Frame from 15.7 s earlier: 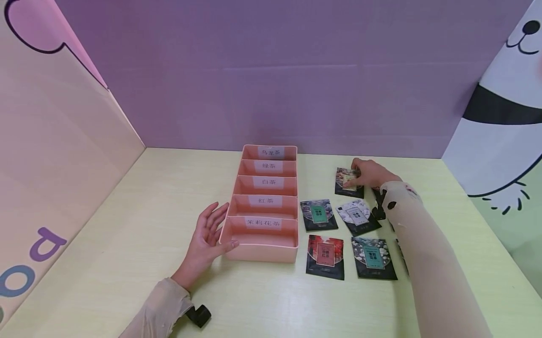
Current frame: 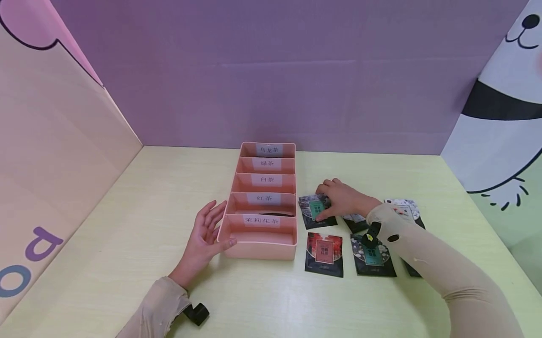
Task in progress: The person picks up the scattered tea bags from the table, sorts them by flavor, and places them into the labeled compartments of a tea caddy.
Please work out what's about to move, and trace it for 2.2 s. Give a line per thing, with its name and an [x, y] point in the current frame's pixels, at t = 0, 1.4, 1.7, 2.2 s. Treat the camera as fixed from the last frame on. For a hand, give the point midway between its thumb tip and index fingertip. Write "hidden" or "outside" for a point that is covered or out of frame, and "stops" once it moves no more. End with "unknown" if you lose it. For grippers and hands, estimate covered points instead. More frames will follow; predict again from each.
green and black tea bag: [318, 211] [317, 193] [316, 185] [314, 164]
right hand: [307, 206] [317, 178] [317, 171] [318, 152]

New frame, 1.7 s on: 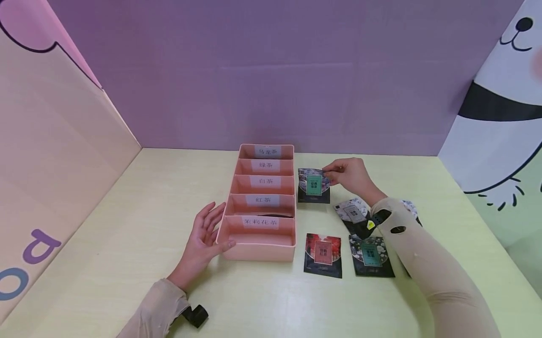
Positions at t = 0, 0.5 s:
green and black tea bag: [314, 186] [312, 165]
right hand: [315, 173] [317, 153]

